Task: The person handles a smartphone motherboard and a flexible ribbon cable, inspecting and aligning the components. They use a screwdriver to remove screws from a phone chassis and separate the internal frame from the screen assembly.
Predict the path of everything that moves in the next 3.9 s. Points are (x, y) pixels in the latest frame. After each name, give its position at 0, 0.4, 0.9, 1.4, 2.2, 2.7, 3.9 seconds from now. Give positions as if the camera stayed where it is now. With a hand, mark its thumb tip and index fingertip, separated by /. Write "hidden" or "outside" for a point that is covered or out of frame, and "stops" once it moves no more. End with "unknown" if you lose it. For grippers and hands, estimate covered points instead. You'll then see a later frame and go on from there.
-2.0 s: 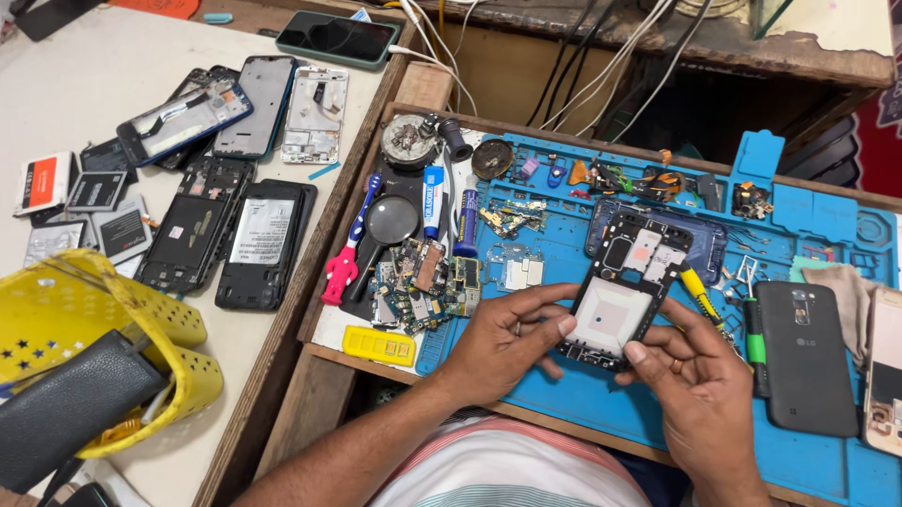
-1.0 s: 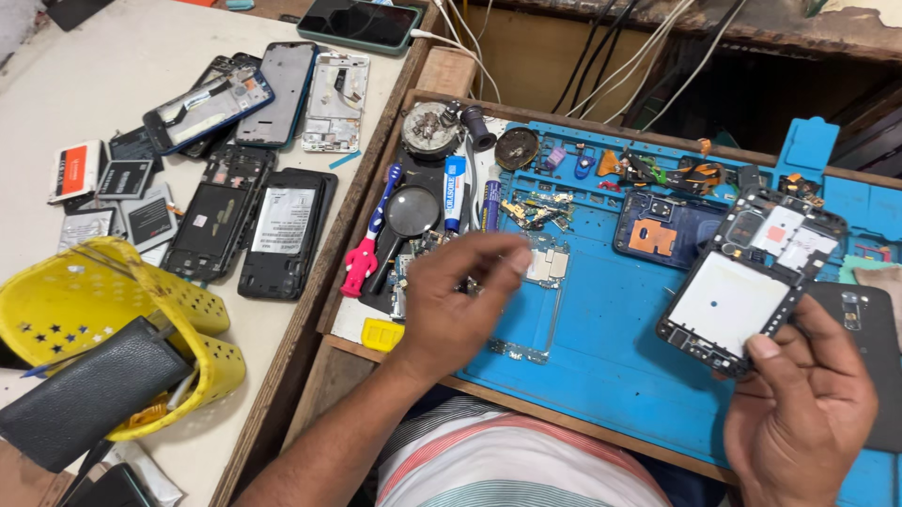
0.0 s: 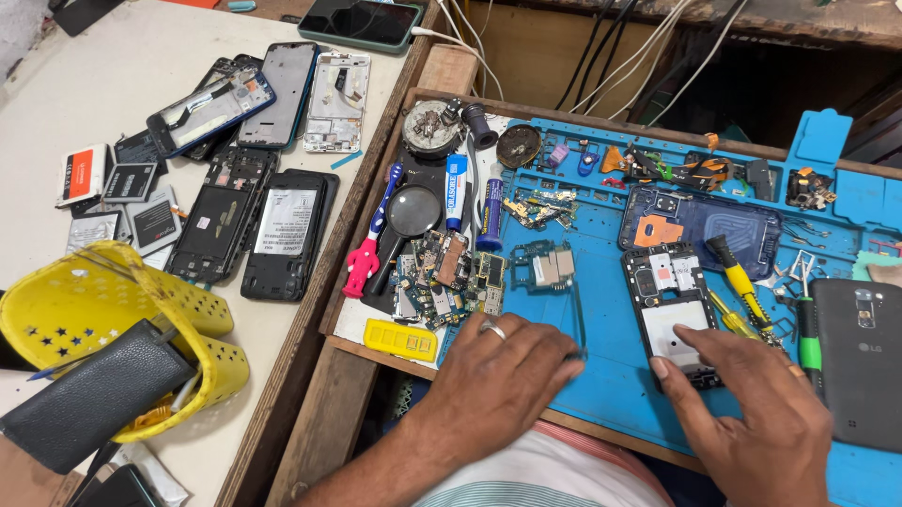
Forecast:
black phone chassis with white panel: (675, 313) (647, 302) stops
teal L-shaped phone motherboard: (547, 269) (626, 303) (684, 319) (676, 325) (683, 327) (684, 322) (640, 364)
left hand: (577, 371)/(565, 348) (473, 245)/(487, 244) (538, 320)/(543, 312) (592, 436)/(575, 422) (594, 440)/(568, 424) (594, 438)/(573, 421) (561, 353)/(568, 358)
right hand: (665, 364)/(688, 332) (640, 387)/(671, 306) (738, 351)/(744, 309) (713, 347)/(728, 302) (713, 350)/(732, 305) (715, 349)/(733, 301) (682, 361)/(698, 320)

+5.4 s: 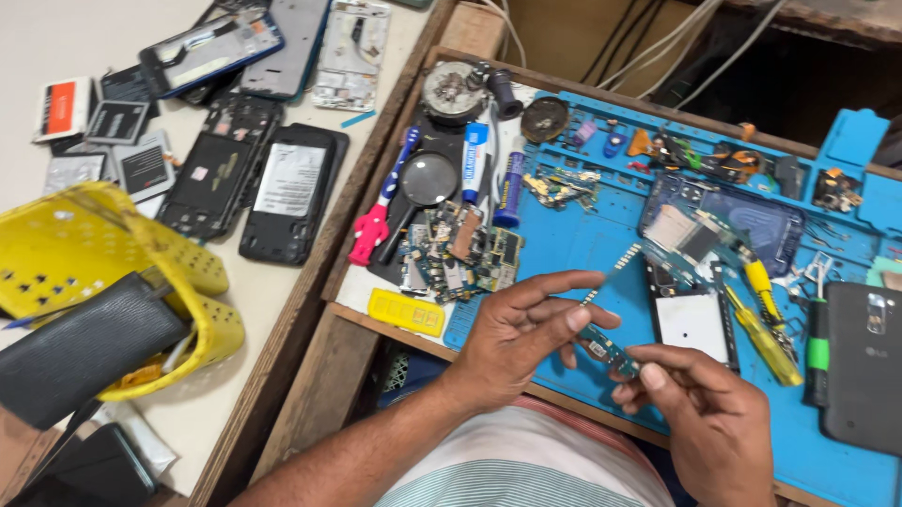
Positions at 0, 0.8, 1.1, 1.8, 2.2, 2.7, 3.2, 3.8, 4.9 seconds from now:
teal L-shaped phone motherboard: (691, 239) (656, 230) (641, 238) (610, 263) (608, 262) (592, 248) (587, 246) (629, 240) (669, 255)
left hand: (580, 316)/(598, 280) (618, 368)/(605, 255) (606, 351)/(575, 240) (580, 313)/(588, 315) (579, 312)/(585, 313) (572, 302)/(575, 300) (576, 311)/(576, 299) (589, 331)/(595, 269) (601, 353)/(609, 279)
right hand: (649, 373)/(635, 348) (638, 368)/(646, 337) (639, 380)/(648, 348) (630, 387)/(636, 361) (626, 387)/(637, 364) (679, 361)/(653, 334) (661, 374)/(672, 322) (657, 392)/(672, 346) (624, 390)/(638, 359)

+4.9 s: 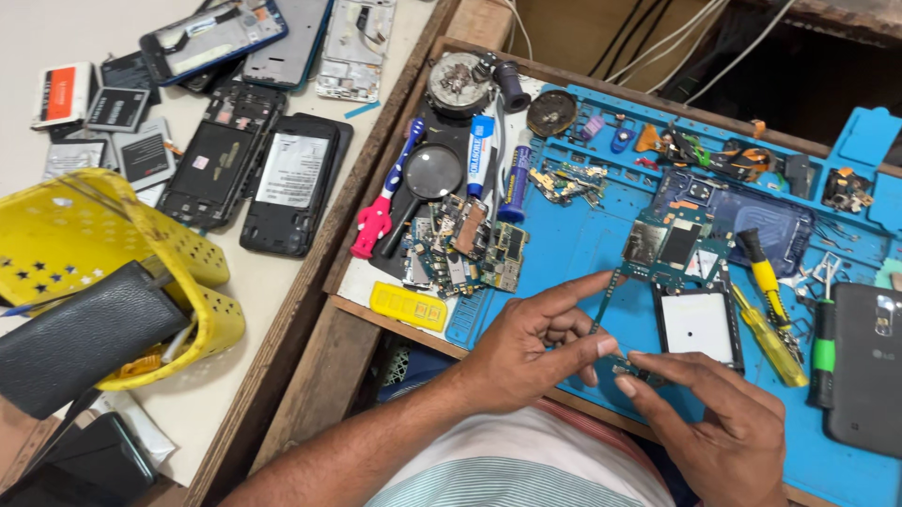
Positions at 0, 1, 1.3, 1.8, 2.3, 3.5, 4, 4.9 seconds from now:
teal L-shaped phone motherboard: (674, 249) (673, 248) (678, 250) (671, 239) (664, 237) (614, 230) (629, 240) (624, 276)
left hand: (604, 349)/(612, 274) (590, 319)/(614, 275) (590, 319)/(615, 279) (602, 346)/(612, 272) (612, 370)/(609, 271) (607, 353)/(603, 267) (608, 362)/(614, 274) (585, 315)/(599, 305)
right hand: (626, 386)/(641, 354) (624, 388)/(641, 358) (624, 388)/(642, 357) (634, 384)/(649, 348) (637, 383)/(670, 321) (670, 368)/(668, 352) (678, 364)/(655, 370) (617, 404)/(617, 385)

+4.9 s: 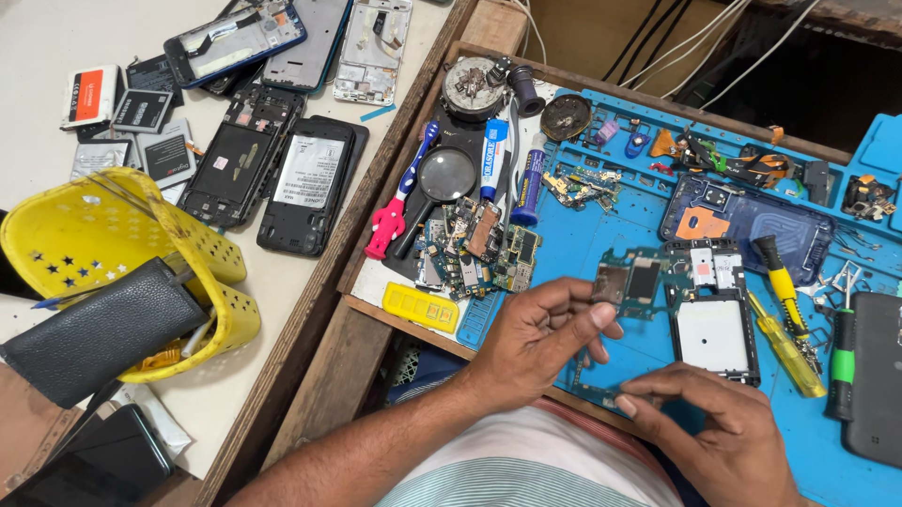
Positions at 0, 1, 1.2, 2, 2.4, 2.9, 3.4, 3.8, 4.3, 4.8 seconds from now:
teal L-shaped phone motherboard: (640, 280) (612, 270) (583, 238) (594, 240) (608, 262) (642, 237) (631, 241) (693, 252) (717, 258) (726, 286)
left hand: (601, 318)/(615, 309) (589, 305)/(600, 314) (563, 276)/(583, 263) (596, 305)/(604, 256) (589, 301)/(591, 243) (584, 306)/(582, 284) (629, 380)/(640, 342) (627, 370)/(623, 365) (625, 367)/(620, 362) (634, 383)/(619, 378)
right hand: (631, 409)/(632, 390) (655, 390)/(643, 361) (715, 370)/(716, 342) (644, 381)/(663, 354) (690, 378)/(701, 355) (714, 362)/(744, 322) (669, 380)/(695, 316) (662, 384)/(687, 371) (673, 379)/(681, 365) (716, 360)/(779, 308)

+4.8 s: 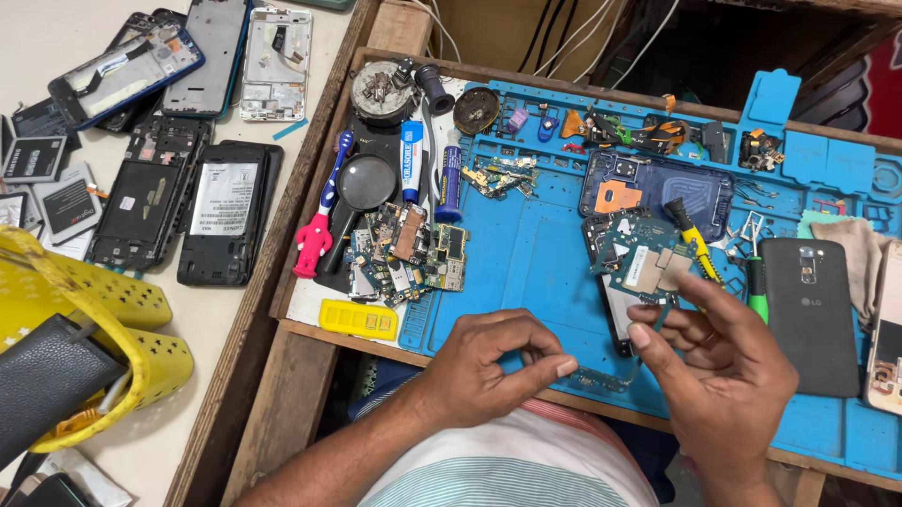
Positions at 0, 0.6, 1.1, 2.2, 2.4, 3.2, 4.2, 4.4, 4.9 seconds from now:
teal L-shaped phone motherboard: (645, 259) (668, 292) (668, 291) (601, 314) (595, 307) (606, 315) (576, 304) stops
left hand: (569, 367)/(557, 363) (564, 364)/(552, 360) (572, 404)/(561, 350) (556, 351)/(559, 329) (557, 359)/(556, 334) (570, 384)/(567, 358) (518, 292)/(532, 283) stops
right hand: (645, 331)/(693, 274) (644, 323)/(708, 250) (640, 328)/(705, 255) (610, 336)/(633, 275) (605, 339)/(641, 272) (600, 350)/(637, 282) (623, 332)/(632, 304) stops

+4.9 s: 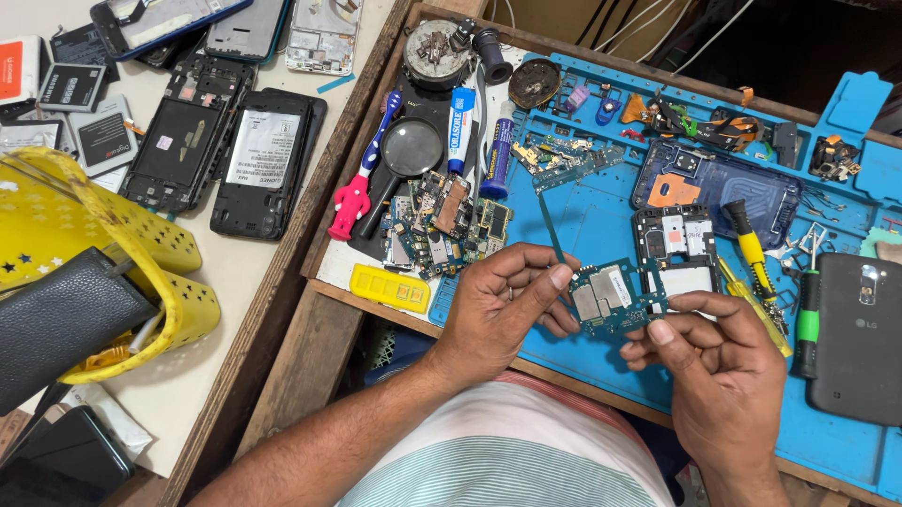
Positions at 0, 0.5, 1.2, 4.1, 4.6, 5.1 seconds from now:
teal L-shaped phone motherboard: (615, 296) (614, 297) (618, 234) hidden hidden hidden
left hand: (560, 276)/(574, 272) (556, 281)/(571, 275) (433, 296)/(426, 225) (610, 307)/(595, 272) (591, 281)/(597, 266) (610, 304)/(613, 279)
right hand: (663, 329)/(674, 303) (664, 332)/(675, 306) (630, 284)/(648, 268) unknown

